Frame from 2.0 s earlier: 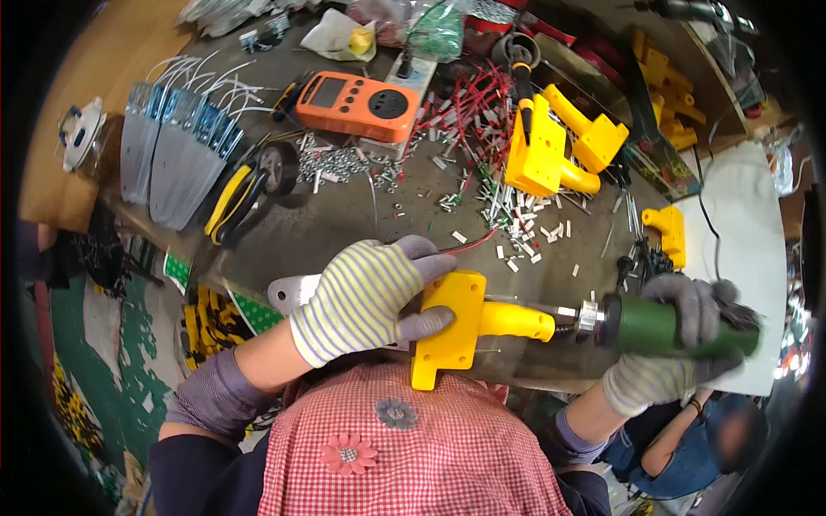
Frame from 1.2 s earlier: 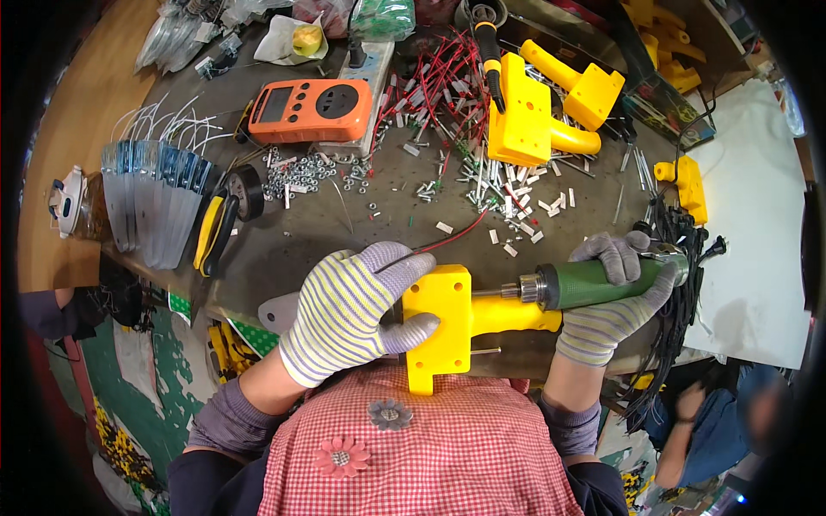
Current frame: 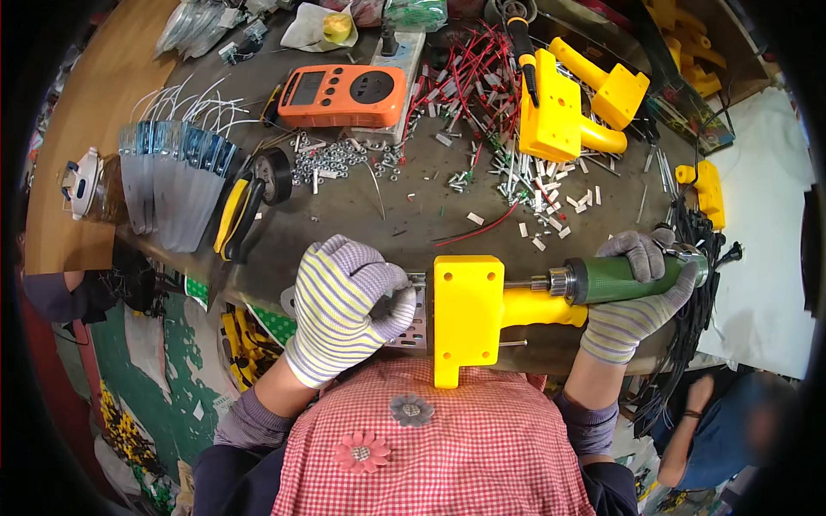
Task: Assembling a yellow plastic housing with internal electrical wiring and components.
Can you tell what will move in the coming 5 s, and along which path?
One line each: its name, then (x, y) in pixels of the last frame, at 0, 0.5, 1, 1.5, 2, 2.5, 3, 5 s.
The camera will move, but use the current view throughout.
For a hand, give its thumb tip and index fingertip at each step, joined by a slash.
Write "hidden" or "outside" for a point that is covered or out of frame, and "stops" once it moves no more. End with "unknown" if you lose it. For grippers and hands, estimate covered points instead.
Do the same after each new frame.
green electric screwdriver: (614, 277) (613, 274) (613, 271) (610, 269) (616, 277) (623, 347) (603, 346) (605, 343)
left hand: (402, 292)/(398, 282) (411, 296)/(404, 284) (410, 297)/(414, 274) (408, 295)/(412, 279) (408, 289)/(410, 277) (398, 290)/(408, 274) (373, 238)/(376, 222) (409, 351)/(401, 340)
right hand: (697, 265)/(672, 240) (691, 256)/(668, 241) (690, 246)/(665, 234) (688, 248)/(664, 229) (701, 269)/(679, 243) (697, 342)/(684, 324) (682, 335)/(666, 314) (680, 336)/(661, 326)

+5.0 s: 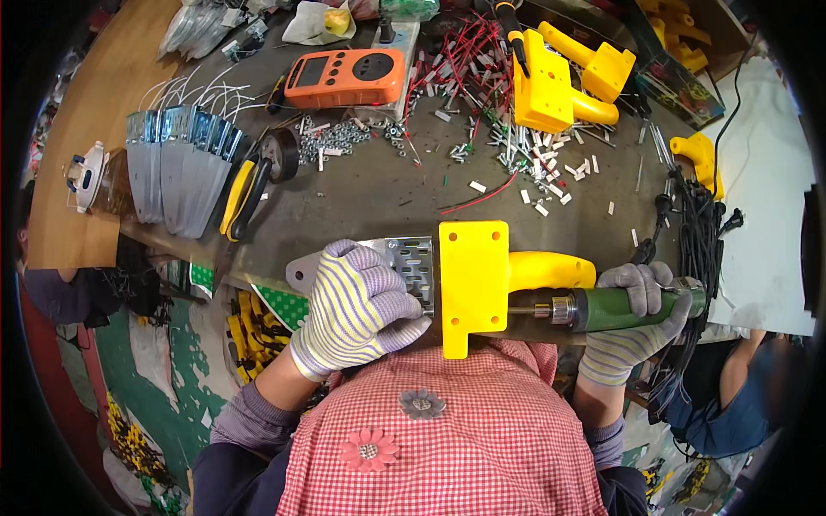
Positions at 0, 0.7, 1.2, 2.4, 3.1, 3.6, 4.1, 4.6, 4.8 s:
yellow corded tool with metal plate: (474, 277) (475, 278) (473, 277) (408, 248) (385, 194) (387, 187) (372, 186) stops
left hand: (419, 325)/(410, 312) (419, 329)/(422, 310) (414, 329)/(422, 310) (343, 306)/(344, 218) (312, 226)/(313, 189) (326, 232)/(316, 190) (265, 15)/(265, 14) (275, 38)/(271, 34) (267, 37)/(264, 37)
right hand: (691, 295)/(672, 284) (692, 294)/(672, 286) (690, 298)/(671, 289) (646, 220)/(645, 193) (424, 17)/(394, 9) (393, 44)/(382, 39) (392, 38)/(380, 33) (387, 57)/(381, 55) (395, 61)/(385, 58)

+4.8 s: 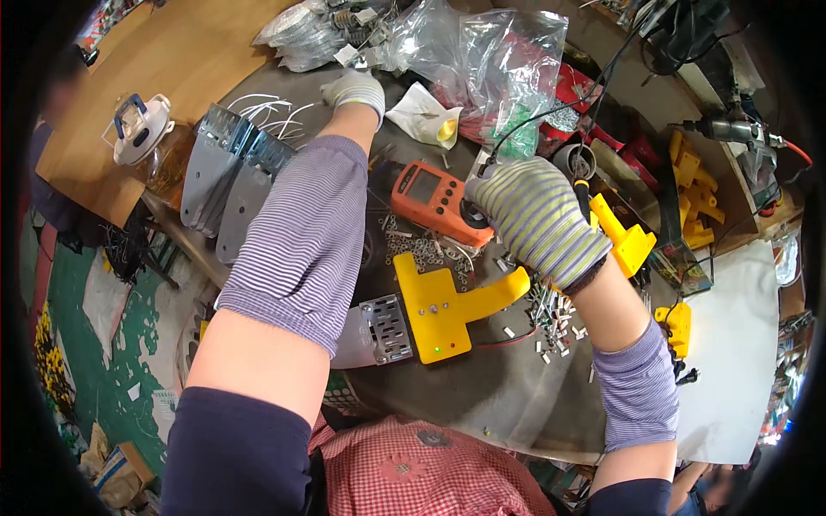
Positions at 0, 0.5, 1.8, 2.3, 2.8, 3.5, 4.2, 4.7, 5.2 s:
yellow corded tool with metal plate: (434, 313) (434, 313) (434, 313) (439, 312) (445, 312) (438, 310) (437, 311) (435, 309) (416, 325)
black round knob: hidden hidden hidden (458, 334) (450, 307) (443, 304) (439, 302) (438, 301) (421, 316)
long green dot sticker sheet: (338, 387) (338, 387) (338, 387) hidden hidden hidden hidden (353, 375) (346, 398)
left hand: (364, 90)/(360, 86) (370, 99)/(367, 92) (446, 382)/(456, 331) (386, 336)/(392, 304) (393, 336)/(397, 302) (399, 335)/(400, 301) (372, 336)/(373, 309) (327, 395)/(322, 372) (334, 398)/(326, 393)
right hand: (492, 210)/(484, 202) (481, 247)/(470, 222) (480, 363)/(460, 316) (483, 352)/(468, 310) (457, 327)/(448, 297) (445, 317)/(458, 302) (429, 312)/(459, 295) (422, 305)/(454, 288) (337, 403)/(335, 386)

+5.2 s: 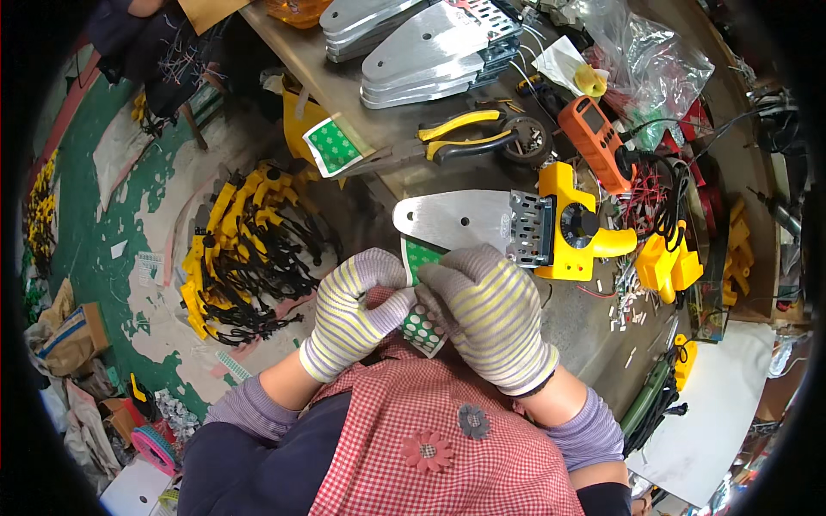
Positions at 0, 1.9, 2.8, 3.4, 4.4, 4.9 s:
yellow corded tool with metal plate: (569, 232) (277, 288) (218, 159) (218, 219) hidden hidden
long green dot sticker sheet: (421, 299) (432, 266) stops
metal heating plate with white wires: hidden hidden hidden hidden (437, 54) (494, 149)
left hand: (408, 296)/(404, 286) (353, 346)/(358, 62) (177, 125)/(182, 118) (242, 276)/(238, 256) (350, 14)/outside (525, 175)/(568, 87)

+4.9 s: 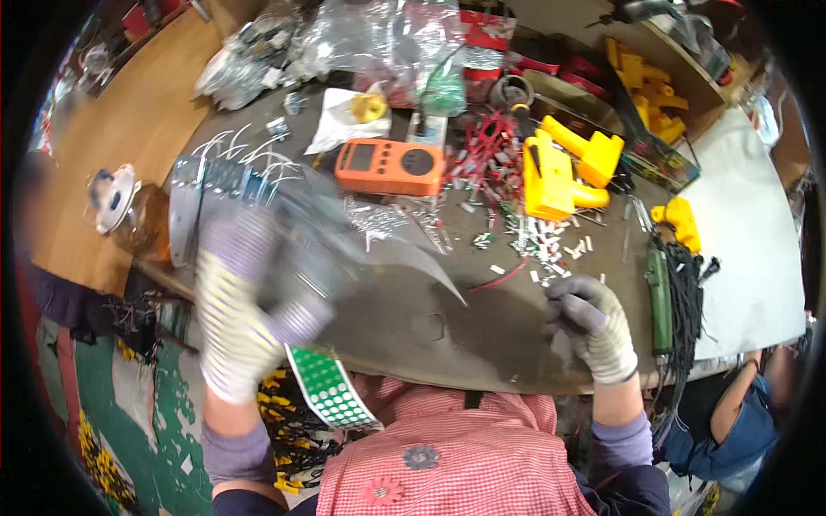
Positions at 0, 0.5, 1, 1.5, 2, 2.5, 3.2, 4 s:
metal heating plate with white wires: (299, 264) (430, 345) (454, 336) (441, 344) (452, 342) (438, 349) (469, 351) (469, 351)
black plastic spacer: hidden hidden hidden (569, 322) (522, 348) hidden hidden hidden
yellow plastic housing with handle: (552, 183) (552, 183) (552, 183) (552, 183) (552, 183) (552, 183) (600, 279) (592, 286)
left hand: (304, 281)/(262, 211) (451, 382)/(475, 319) (522, 360)/(522, 341) (525, 360)/(531, 348) (501, 378)/(509, 300) (494, 393)/(506, 330) (564, 337)/(546, 227) (579, 357)/(602, 298)
right hand: (568, 298)/(551, 293) (629, 185)/(633, 175) (637, 183)/(645, 159) (569, 350)/(566, 287) (516, 385)/(542, 293) (546, 319)/(544, 308) (609, 264)/(621, 243) (549, 350)/(603, 275)

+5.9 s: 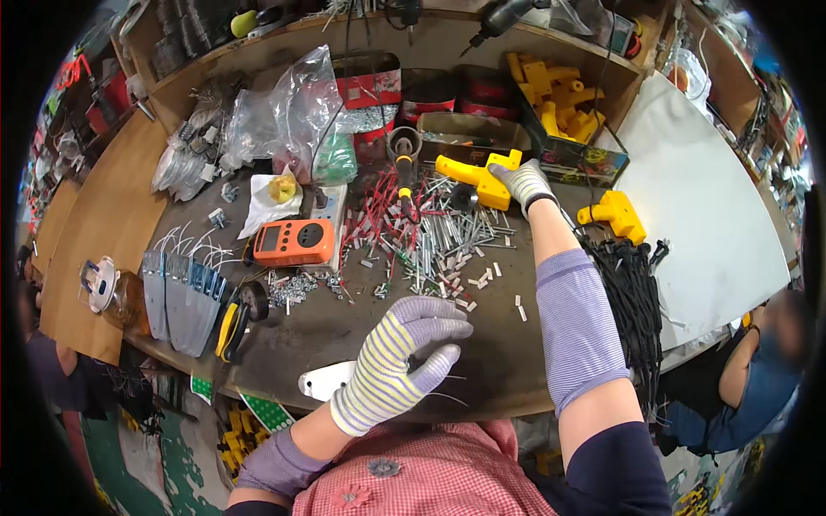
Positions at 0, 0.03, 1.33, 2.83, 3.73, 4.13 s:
yellow plastic housing with handle: (489, 178) (490, 176) (445, 316) (451, 380) (448, 355) (428, 338)
left hand: (447, 354)/(460, 331) (453, 354)/(466, 331) (470, 376)/(477, 322) (477, 439)/(483, 318) (445, 393)/(428, 327) (399, 349)/(383, 264)
right hand: (490, 168)/(533, 163) (494, 166)/(531, 162) (447, 355)/(477, 288) (492, 334)/(472, 282) (536, 344)/(490, 287) (430, 359)/(475, 305)

